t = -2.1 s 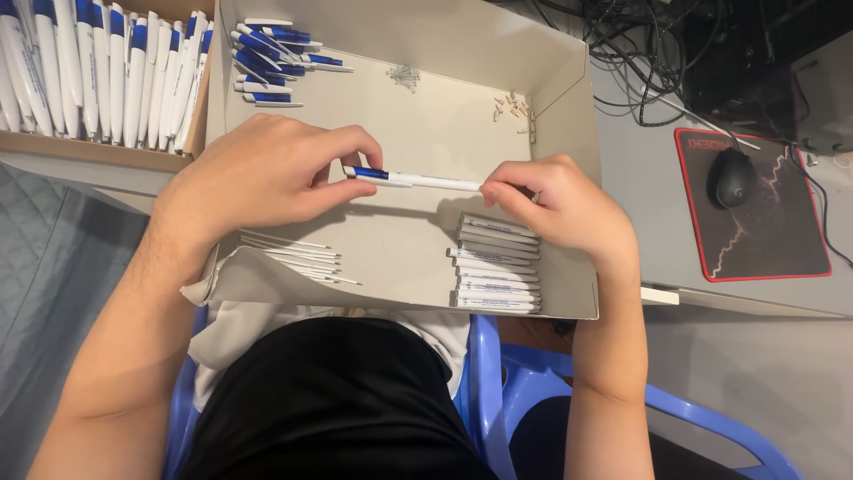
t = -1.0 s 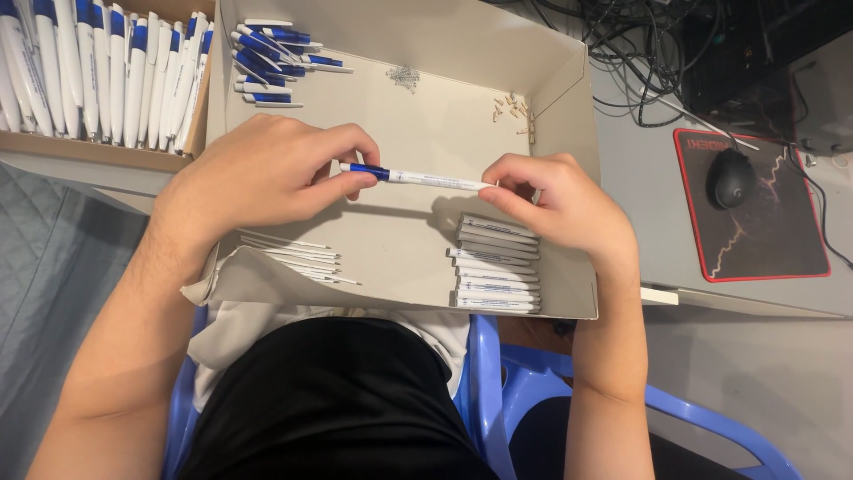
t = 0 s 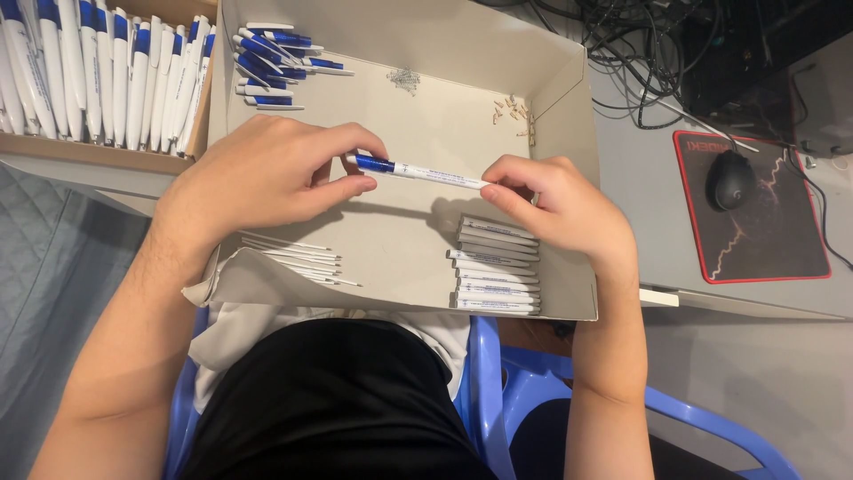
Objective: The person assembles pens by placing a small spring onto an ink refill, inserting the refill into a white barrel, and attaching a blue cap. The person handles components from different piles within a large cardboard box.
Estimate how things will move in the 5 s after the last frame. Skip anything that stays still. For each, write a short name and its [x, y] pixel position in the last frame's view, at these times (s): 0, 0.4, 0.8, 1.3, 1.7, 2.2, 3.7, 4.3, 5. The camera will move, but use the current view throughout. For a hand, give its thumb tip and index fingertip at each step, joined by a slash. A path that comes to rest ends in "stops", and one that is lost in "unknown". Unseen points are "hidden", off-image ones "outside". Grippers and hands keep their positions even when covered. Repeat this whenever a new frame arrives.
white pen barrel: [432, 175] [432, 178] [443, 208] [451, 179] [441, 184] [450, 170] [480, 168] [540, 140] [514, 170]
blue pen cap with clip: [373, 164] [373, 170] [392, 232] [393, 185] [384, 188] [385, 166] [356, 146] [296, 26] hidden
small brass pen piece: hidden hidden hidden hidden hidden hidden [445, 156] [459, 154] [475, 151]
left hand: [369, 182]/[377, 160] [365, 181]/[372, 168] [361, 191]/[379, 164] [365, 204]/[373, 187] [362, 192]/[377, 183] [356, 162]/[390, 160] [339, 153]/[368, 147] [268, 27]/[284, 16] [268, 40]/[272, 39]
right hand: [484, 190]/[491, 200] [489, 186]/[489, 202] [484, 191]/[485, 203] [508, 159]/[535, 203] [496, 176]/[484, 197] [495, 180]/[482, 177] [508, 171]/[488, 188] [556, 148]/[564, 185] [519, 180]/[530, 199]

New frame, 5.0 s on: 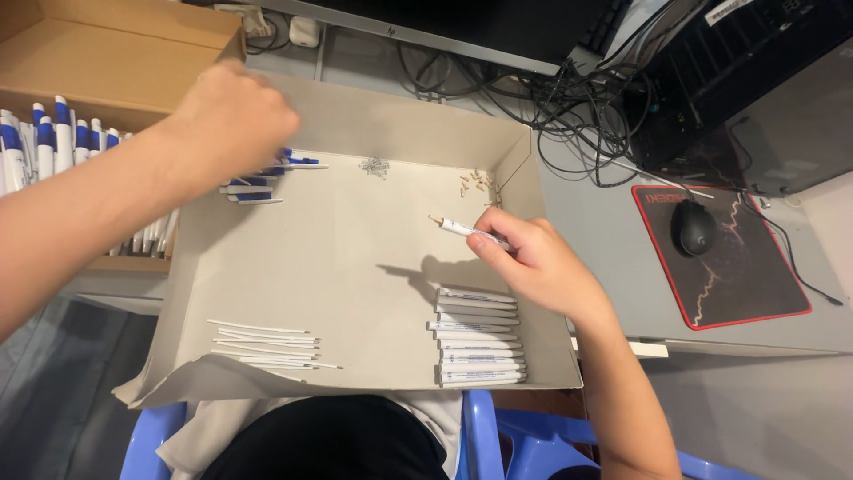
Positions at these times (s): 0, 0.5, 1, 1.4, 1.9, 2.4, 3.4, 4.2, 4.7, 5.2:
white pen barrel: [469, 232] [462, 225] [501, 229] [557, 233] [554, 248] [484, 261] hidden [448, 248] [414, 258] [443, 267]
white ink refill: hidden hidden hidden hidden hidden [452, 255] [377, 248] [267, 319] hidden hidden
small metal spring: hidden hidden hidden hidden hidden hidden hidden hidden [400, 257] [381, 222]
left hand: [254, 141]/[257, 140] [422, 221]/[384, 225] [416, 206]/[388, 209] [442, 167]/[427, 176] [467, 173]/[458, 166] [434, 264]/[396, 258] [311, 246]/[279, 259] [250, 282]/[250, 280] [394, 269]/[409, 273] [374, 223]/[360, 233]
right hand: [474, 240]/[487, 256] [479, 240]/[443, 207] [481, 228]/[477, 232] [529, 222]/[518, 239] [528, 232]/[511, 243] [446, 256]/[509, 272] [440, 257]/[442, 269] [458, 251]/[424, 230] [417, 254]/[418, 259] [451, 271]/[439, 267]

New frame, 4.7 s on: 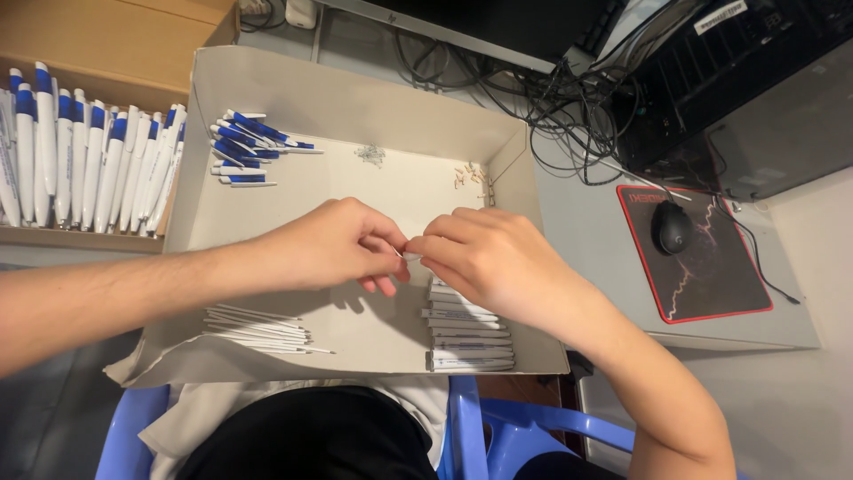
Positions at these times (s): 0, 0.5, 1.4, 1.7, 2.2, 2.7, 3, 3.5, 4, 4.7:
white pen barrel: [420, 257] [447, 267] [452, 329] [452, 331] hidden hidden hidden hidden hidden hidden
small metal spring: [404, 255] [383, 218] hidden hidden [353, 189] [329, 203] [314, 212] hidden hidden hidden
left hand: [398, 267]/[412, 271] [377, 219]/[362, 229] [351, 140]/[341, 150] [359, 146]/[356, 143] [268, 104]/[280, 101] [50, 77]/[67, 59] [18, 90]/[35, 75] [6, 101]/[20, 83] [17, 103]/[30, 103] [45, 83]/[14, 99]
right hand: [423, 253]/[423, 258] [455, 271]/[444, 266] [464, 336]/[455, 331] [463, 337]/[457, 336] [452, 312]/[467, 320] [341, 216]/[349, 217] [340, 212]/[340, 199] [378, 173]/[381, 169] [406, 139]/[412, 146] [424, 230]/[429, 231]

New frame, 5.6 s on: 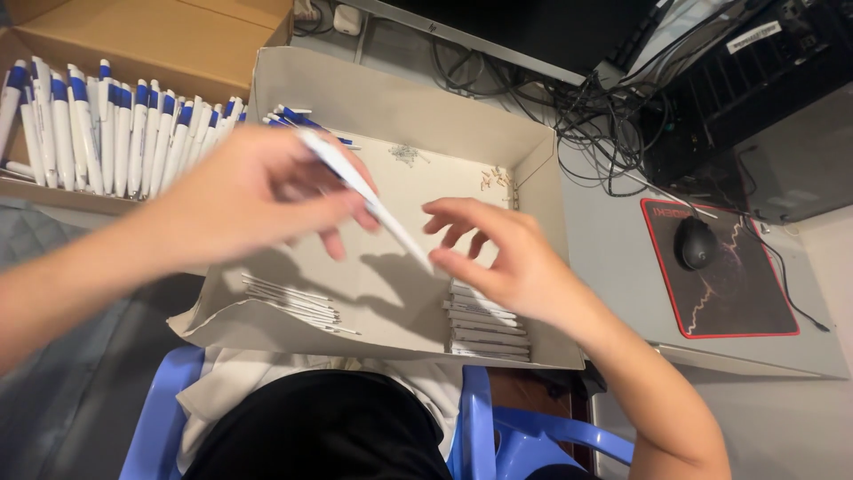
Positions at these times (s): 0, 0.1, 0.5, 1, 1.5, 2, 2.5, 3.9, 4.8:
white pen barrel: [386, 220] [409, 241] [445, 247] [486, 238] [479, 256] [436, 238] [443, 233] [442, 238] [444, 230]
blue pen cap with clip: [323, 149] [354, 175] [392, 203] [440, 229] [430, 252] [394, 232] [401, 232] [404, 237] [403, 223]
left hand: [360, 210]/[376, 202] [386, 227]/[402, 221] [420, 239]/[430, 241] [349, 251]/[349, 236] [356, 263]/[291, 276] [385, 240]/[388, 234] [399, 253]/[414, 224] [394, 241]/[380, 258] [380, 224]/[393, 225]
right hand: [434, 256]/[423, 216] [439, 261]/[421, 225] [480, 277]/[460, 251] [519, 248]/[513, 245] [514, 260]/[505, 263] [479, 243]/[468, 246] [483, 229]/[474, 249] [481, 234]/[496, 264] [484, 227]/[496, 261]

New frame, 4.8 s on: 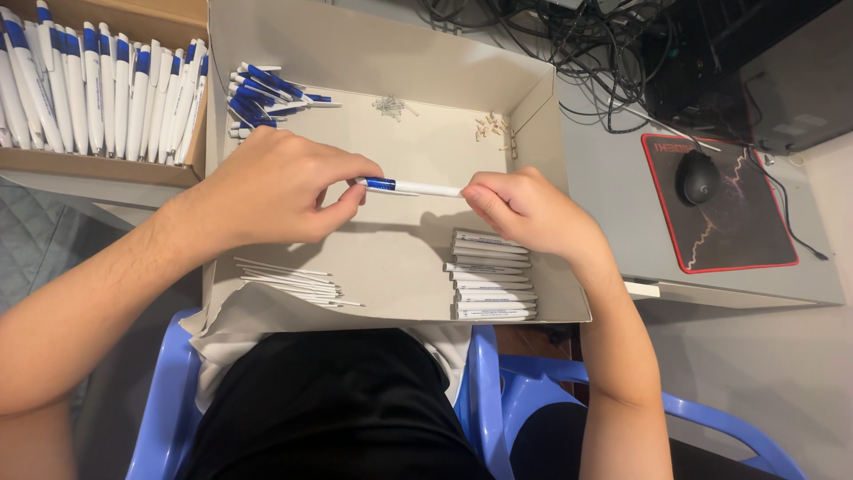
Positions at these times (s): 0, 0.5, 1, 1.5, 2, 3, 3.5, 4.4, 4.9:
left hand: [354, 187]/[370, 187] [354, 187]/[342, 206] [356, 192]/[331, 211] [351, 196]/[320, 211] [354, 196]/[317, 212] [376, 204]/[357, 205] [373, 199]/[379, 179] [370, 200]/[371, 197] [372, 207]/[374, 198]
right hand: [470, 184]/[485, 219] [464, 201]/[467, 210] [461, 204]/[452, 193] [461, 210]/[447, 200] [456, 213]/[444, 197] [466, 202]/[451, 198] [470, 189]/[452, 205] [465, 205]/[439, 203] [462, 200]/[438, 196]

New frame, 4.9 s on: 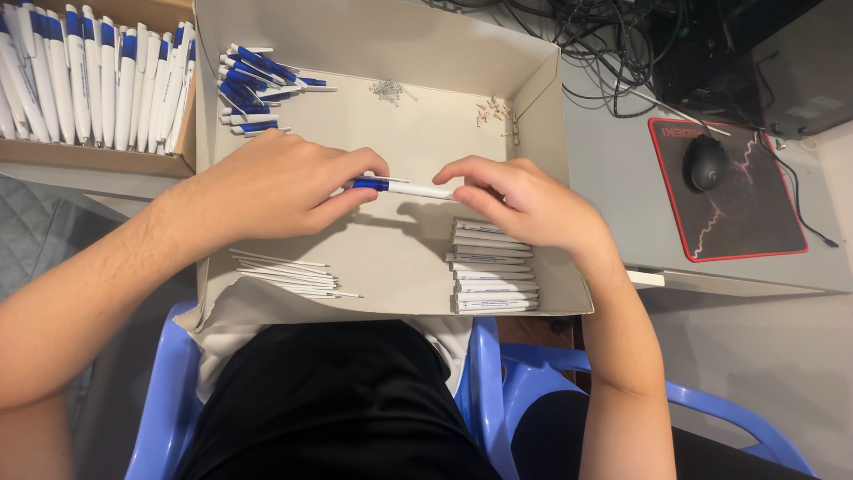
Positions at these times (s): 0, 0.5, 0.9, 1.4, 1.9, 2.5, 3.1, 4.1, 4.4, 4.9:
white pen barrel: [424, 191] [427, 191] [433, 194] [426, 194] [438, 189] [456, 171] [520, 104] [501, 115] [521, 93] [497, 72]
blue pen cap with clip: [372, 183] [380, 187] [382, 194] [382, 192] [376, 179] [355, 154] [393, 129] [384, 138] [308, 81] hidden
small brass pen piece: hidden hidden hidden hidden hidden hidden hidden [416, 159] [450, 123] hidden
left hand: [371, 195]/[373, 185] [370, 186]/[365, 195] [366, 191]/[354, 211] [366, 190]/[350, 207] [364, 190]/[364, 183] [336, 161]/[362, 149] [381, 138]/[376, 120] [364, 139]/[370, 125] [290, 82]/[298, 71] unknown
right hand: [463, 186]/[439, 183] [459, 196]/[442, 194] [457, 200]/[446, 185] [454, 190]/[441, 200] [461, 197]/[447, 190] [471, 183]/[471, 183] [472, 122]/[502, 149] [433, 156]/[419, 164] [467, 123]/[453, 130] [515, 103]/[502, 113]

